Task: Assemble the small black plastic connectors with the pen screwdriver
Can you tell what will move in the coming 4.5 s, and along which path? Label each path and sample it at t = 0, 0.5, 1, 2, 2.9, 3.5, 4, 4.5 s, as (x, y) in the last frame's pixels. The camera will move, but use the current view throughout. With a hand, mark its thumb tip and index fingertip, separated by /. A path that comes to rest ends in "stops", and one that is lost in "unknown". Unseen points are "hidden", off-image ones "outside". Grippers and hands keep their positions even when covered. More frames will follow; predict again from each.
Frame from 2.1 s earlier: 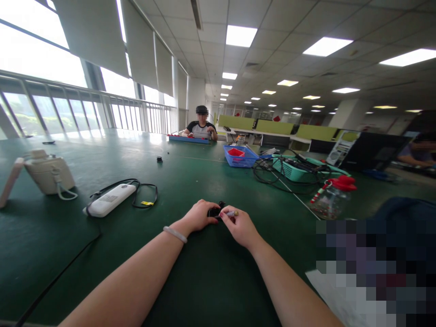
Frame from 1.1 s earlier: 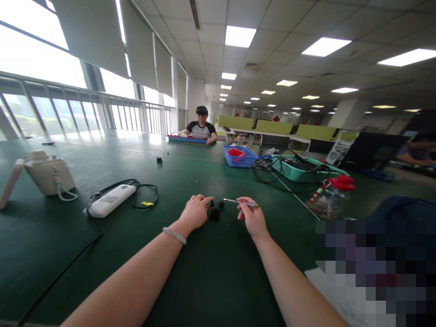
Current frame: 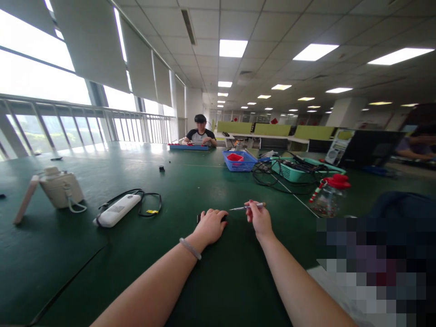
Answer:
black plastic connector housing: (200, 218) (164, 245) (150, 251) (120, 265) (119, 250) (114, 252) stops
small black plastic connector insert: (224, 218) hidden hidden hidden (138, 263) stops
left hand: (226, 220)/(228, 213) (193, 257)/(205, 247) (138, 270)/(153, 260) (134, 267)/(144, 254) (131, 267)/(146, 254) (131, 270)/(145, 256) stops
right hand: (249, 198)/(245, 205) (246, 200)/(243, 207) (243, 201)/(238, 208) stops

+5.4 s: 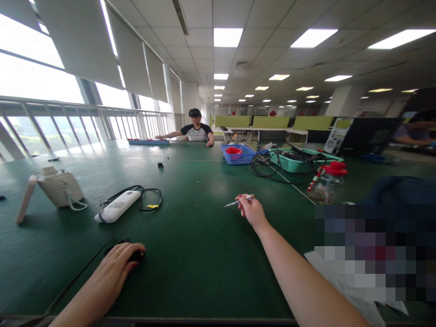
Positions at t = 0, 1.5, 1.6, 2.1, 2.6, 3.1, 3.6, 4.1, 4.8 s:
small black plastic connector insert: (138, 256) (137, 261) (138, 263) (139, 259) (139, 262) (138, 265) stops
left hand: (137, 261)/(143, 250) (134, 264)/(143, 249) (138, 265)/(144, 247) (132, 264)/(144, 252) (131, 268)/(143, 253) (133, 270)/(144, 251) (131, 268)/(143, 256) (133, 268)/(143, 257) (130, 271)/(143, 252)

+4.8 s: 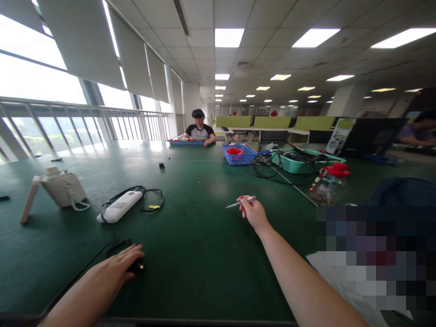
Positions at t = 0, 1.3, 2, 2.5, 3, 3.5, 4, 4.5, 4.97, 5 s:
black plastic connector housing: (119, 248) (124, 254) (120, 248) (121, 248) (124, 250) (126, 253) stops
small black plastic connector insert: (137, 266) (136, 255) (128, 263) stops
left hand: (132, 271)/(145, 252) (135, 262)/(133, 247) (124, 252)/(124, 238) (120, 251)/(125, 238) (118, 254)/(127, 241) (114, 259)/(131, 245) (114, 257)/(133, 248) (118, 258)/(134, 246) (120, 255)/(135, 245) (121, 253)/(133, 243)

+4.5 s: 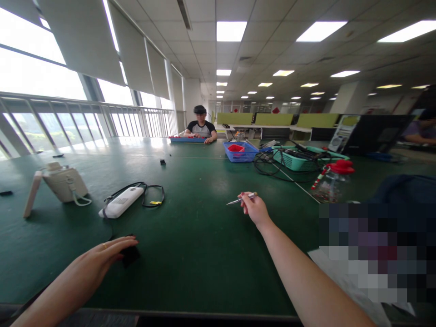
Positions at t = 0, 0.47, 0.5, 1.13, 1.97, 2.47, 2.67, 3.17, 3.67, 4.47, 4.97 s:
left hand: (120, 253)/(136, 241) (122, 249)/(137, 240) (123, 248)/(135, 238) (125, 234)/(123, 237) (128, 253)/(137, 237) (125, 240)/(125, 234) (123, 243)/(129, 227) (117, 250)/(134, 241) (118, 251)/(136, 244) (124, 246)/(131, 232) (117, 255)/(137, 239)

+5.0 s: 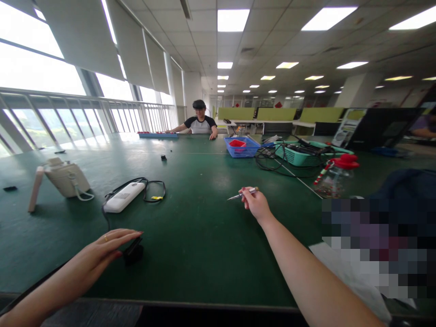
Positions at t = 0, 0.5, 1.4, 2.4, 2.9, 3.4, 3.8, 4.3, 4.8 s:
silver pen screwdriver: (243, 193) (243, 194) (244, 192) (230, 205) (226, 211) (229, 210) (229, 208) (244, 194) (239, 198)
black plastic connector housing: (132, 246) (135, 247) (212, 208) (217, 199) (217, 199) (217, 199) (217, 199) (220, 202) (220, 204)
left hand: (120, 248)/(139, 233) (134, 258)/(145, 235) (213, 211)/(217, 203) (218, 203)/(220, 195) (218, 203)/(220, 194) (218, 204)/(220, 195) (220, 205)/(221, 195) stops
right hand: (242, 188)/(239, 193) (243, 188)/(239, 193) (243, 187)/(239, 191) (223, 202)/(224, 210) (219, 210)/(222, 215) (221, 207)/(223, 212) (222, 206)/(224, 212) (238, 187)/(239, 196) (231, 192)/(233, 202)

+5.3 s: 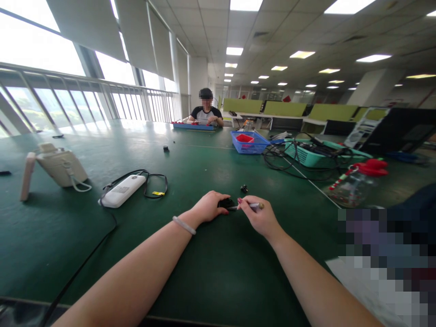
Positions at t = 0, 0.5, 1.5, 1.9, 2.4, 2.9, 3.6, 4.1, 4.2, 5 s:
silver pen screwdriver: (248, 206) (248, 205) (251, 196) (263, 194) (264, 196) stops
black plastic connector housing: (226, 204) (226, 205) (227, 203) (230, 207) (209, 237) (132, 252) (127, 242) (136, 246) (136, 247) (134, 251)
left hand: (227, 212)/(231, 196) (229, 211)/(232, 198) (230, 201)/(224, 191) (235, 214)/(237, 201) (214, 244)/(220, 237) (144, 254)/(153, 245) (119, 249)/(130, 232) (129, 248)/(142, 234) (129, 249)/(143, 235) (137, 250)/(142, 236)
right hand: (238, 200)/(238, 211) (240, 198)/(239, 207) (248, 196)/(244, 194) (266, 187)/(260, 193) (266, 189)/(261, 195) (265, 189)/(261, 197) stops

